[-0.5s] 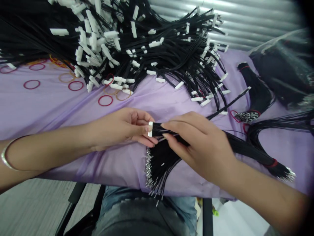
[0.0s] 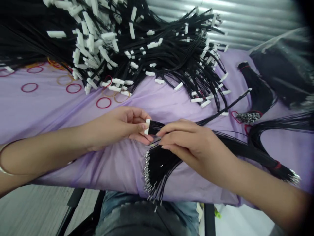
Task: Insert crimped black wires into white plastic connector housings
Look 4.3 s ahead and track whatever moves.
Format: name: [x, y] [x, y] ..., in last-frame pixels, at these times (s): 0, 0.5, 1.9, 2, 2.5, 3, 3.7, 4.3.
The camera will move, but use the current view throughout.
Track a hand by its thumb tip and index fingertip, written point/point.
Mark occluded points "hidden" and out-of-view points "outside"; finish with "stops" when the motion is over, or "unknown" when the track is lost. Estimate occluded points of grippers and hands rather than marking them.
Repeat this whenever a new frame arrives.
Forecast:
white connector housing with black wires: [147, 127] [148, 131] [147, 132] [147, 133] [147, 133] [148, 130] stops
crimped black wire: [157, 142] [162, 139] [161, 134] [162, 134] [160, 134] hidden hidden hidden
left hand: [152, 126]/[153, 126] [153, 131]/[154, 129] [152, 133]/[154, 134] [152, 133]/[154, 134] [153, 133]/[154, 134] [152, 129]/[154, 130] [150, 128]/[153, 126] [152, 128]/[152, 127]
right hand: [165, 144]/[160, 149] [168, 140]/[163, 143] [168, 135]/[166, 144] [168, 135]/[166, 143] [167, 136]/[166, 144] [168, 138]/[164, 138] [165, 144]/[165, 147] [165, 142]/[161, 146]

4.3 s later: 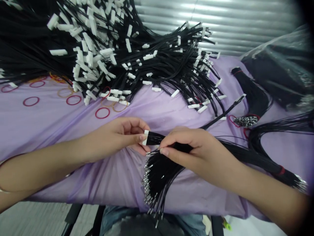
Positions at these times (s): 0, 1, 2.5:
crimped black wire: [158, 150] [160, 142] hidden
right hand: [163, 151]/[159, 157] [166, 143]/[166, 150] [175, 133]/[164, 131]

